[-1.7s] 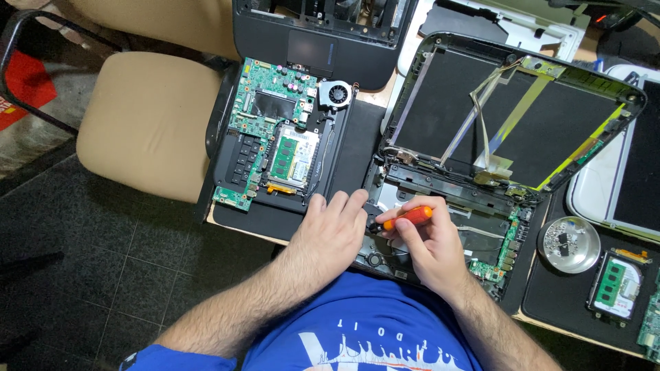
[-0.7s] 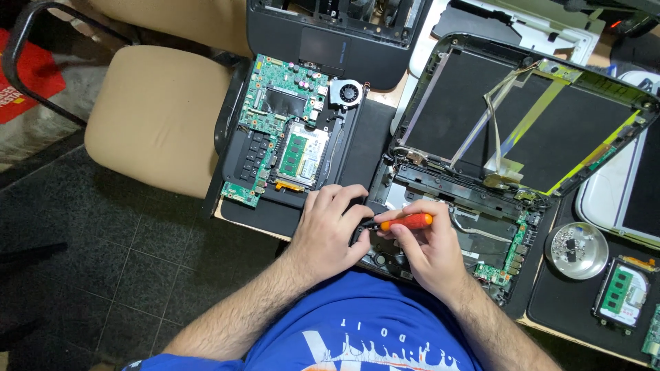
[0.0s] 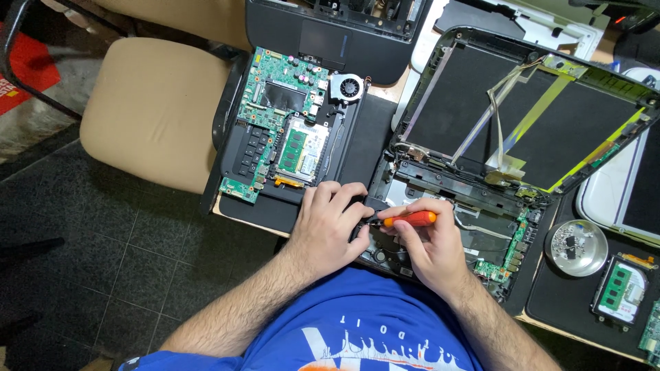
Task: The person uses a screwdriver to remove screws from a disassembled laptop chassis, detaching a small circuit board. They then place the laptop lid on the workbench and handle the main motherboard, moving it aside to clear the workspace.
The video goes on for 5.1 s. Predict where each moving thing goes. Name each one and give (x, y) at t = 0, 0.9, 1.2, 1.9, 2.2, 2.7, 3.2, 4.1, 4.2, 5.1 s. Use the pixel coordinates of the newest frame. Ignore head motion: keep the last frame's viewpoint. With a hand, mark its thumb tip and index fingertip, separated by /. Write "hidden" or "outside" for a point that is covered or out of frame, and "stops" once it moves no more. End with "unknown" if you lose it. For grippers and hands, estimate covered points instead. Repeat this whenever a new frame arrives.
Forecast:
orange-red screwdriver: (408, 220) (379, 216) (391, 206) (404, 209) (426, 224) (474, 299) (596, 286) (425, 255) (424, 252) (466, 240)
black cooling fan with silver heatsink plate: (393, 201) (393, 201) (393, 201) (393, 201) (393, 201) (393, 201) (393, 201) (400, 219) stops
left hand: (361, 225)/(366, 216) (366, 222)/(356, 222) (363, 225)/(359, 220) (368, 222)/(366, 225) (383, 235)/(383, 237) (435, 274)/(425, 275) (425, 259)/(423, 265) (376, 233)/(386, 204) (376, 234)/(386, 202) (385, 234)/(392, 205)
right hand: (397, 220)/(408, 207) (391, 217)/(367, 197) (391, 212)/(385, 194) (408, 213)/(402, 196) (425, 234)/(417, 219) (457, 285)/(455, 273) (579, 267)/(588, 273) (431, 255)/(433, 247) (437, 253)/(435, 249) (428, 251)/(455, 244)

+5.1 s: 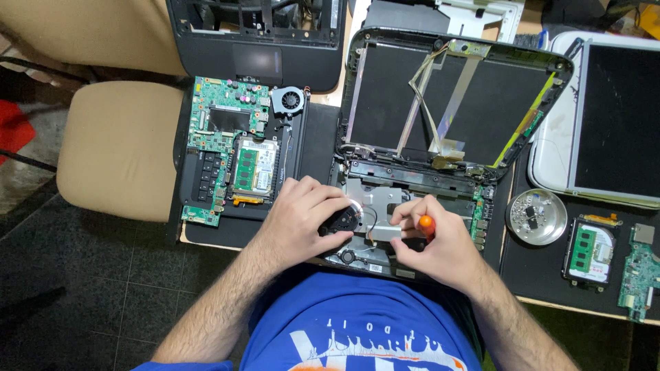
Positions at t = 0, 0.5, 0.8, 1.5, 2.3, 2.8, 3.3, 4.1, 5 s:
orange-red screwdriver: (426, 225) (460, 249) (529, 294) outside outside (490, 260) (397, 230) (609, 255) (648, 253)
black cooling fan with silver heatsink plate: (365, 214) (389, 226) (449, 246) outside outside stops
left hand: (349, 231)/(349, 203) (377, 243)/(378, 213) (440, 271)/(450, 235) (637, 275)/(657, 259) (638, 329)/(655, 320) (421, 293)/(394, 294) (355, 229)/(346, 236) (359, 237)/(351, 238) (417, 255)/(401, 256)
right hand: (393, 241)/(416, 230) (415, 255)/(449, 249) (477, 285)/(518, 287) outside outside (480, 259)/(466, 254) (380, 230)/(381, 222) (604, 243)/(607, 241) (603, 229)/(591, 230)

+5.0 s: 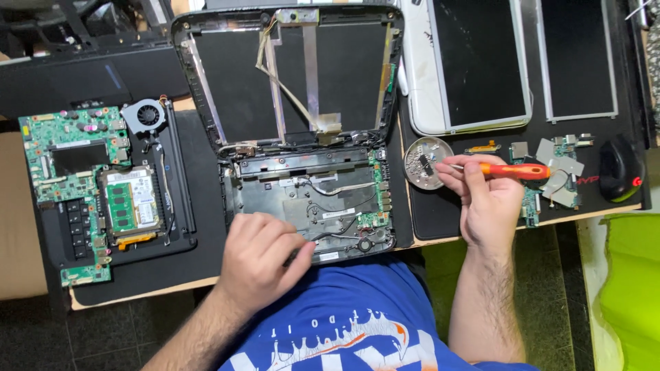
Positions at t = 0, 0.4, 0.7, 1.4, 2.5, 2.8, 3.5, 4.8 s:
orange-red screwdriver: (505, 170) (448, 196) (411, 208) (389, 204) (371, 218) (383, 219) (410, 243) (402, 249)
left hand: (314, 240)/(299, 246) (361, 230)/(360, 217) (355, 216)/(355, 214) (319, 225)/(323, 219) (330, 232)/(326, 225) (335, 237)/(336, 236) outside outside
right hand: (470, 160)/(463, 163) (410, 203)/(404, 202) (375, 210)/(367, 202) (370, 213)/(350, 200) (357, 225)/(385, 208) (372, 226)/(392, 208) (396, 242)/(416, 231) (387, 244)/(404, 241)

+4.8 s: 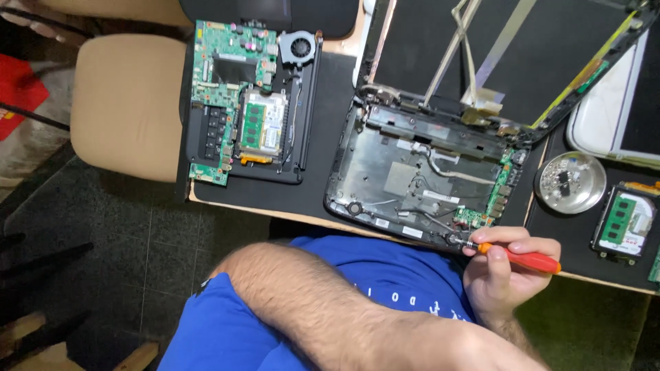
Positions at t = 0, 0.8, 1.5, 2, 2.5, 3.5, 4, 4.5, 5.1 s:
orange-red screwdriver: (513, 256) (521, 234) (532, 227) (523, 241) (509, 256) (498, 264) (500, 264) (498, 264) (528, 260)
left hand: (449, 350)/(476, 363) (411, 218)/(414, 219) (448, 209)/(445, 202) (453, 212)/(457, 205) (464, 206)/(451, 206) (464, 204)/(450, 207) (467, 203)/(449, 206) (467, 203)/(452, 206) (471, 211)/(463, 214)
right hand: (497, 244)/(518, 248) (504, 229)/(565, 208) (507, 224)/(581, 209) (487, 226)/(544, 229) (475, 230)/(492, 243) (469, 237)/(483, 247) (471, 237)/(484, 247) (470, 238)/(481, 248) (491, 238)/(530, 253)

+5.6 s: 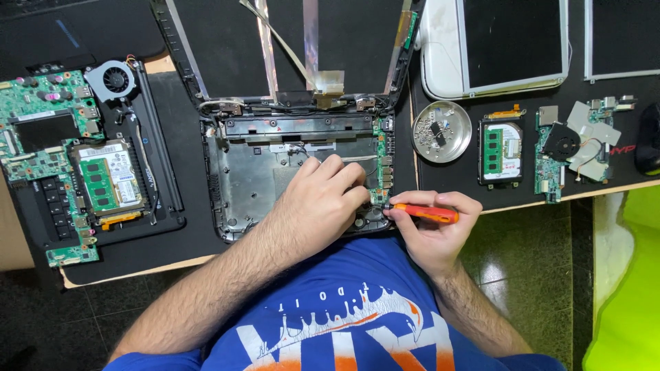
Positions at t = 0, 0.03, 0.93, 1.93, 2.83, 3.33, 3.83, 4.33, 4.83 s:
orange-red screwdriver: (424, 212) (424, 212) (421, 215) (420, 212) (430, 148) (407, 112) (389, 116) (400, 108) (401, 112)
left hand: (352, 195)/(356, 196) (352, 196)/(356, 197) (358, 196)/(363, 196) (378, 193)/(372, 189) (363, 193)/(372, 175) (380, 203)/(375, 154) stops
right hand: (391, 209)/(438, 202) (391, 209)/(438, 202) (390, 210)/(431, 214) (390, 210)/(428, 209) (410, 148)/(447, 120) (394, 112)/(419, 78) (398, 116)/(396, 92) (422, 97)/(392, 87) (418, 100)/(413, 88)

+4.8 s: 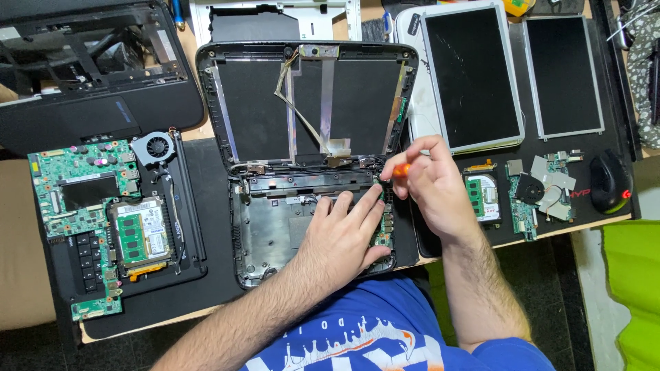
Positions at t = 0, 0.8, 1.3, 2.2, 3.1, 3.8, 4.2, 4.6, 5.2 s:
orange-red screwdriver: (399, 171) (402, 165) (399, 163) (405, 170) (434, 178) (465, 178) (493, 186) (406, 236) (399, 239)
left hand: (388, 249)/(379, 203) (390, 247)/(380, 202) (387, 248)/(379, 203) (388, 247)/(379, 202) (388, 248)/(382, 205) (345, 246)/(339, 244) (347, 246)/(348, 238) (357, 247)/(356, 238) (356, 245)/(354, 236)
right hand: (413, 162)/(408, 152) (411, 161)/(413, 150) (415, 154)/(399, 152) (391, 183)/(410, 153) (454, 173)/(445, 164) (440, 179)/(447, 169) (472, 179)/(474, 181) (380, 241)/(395, 220) (378, 241)/(399, 221)

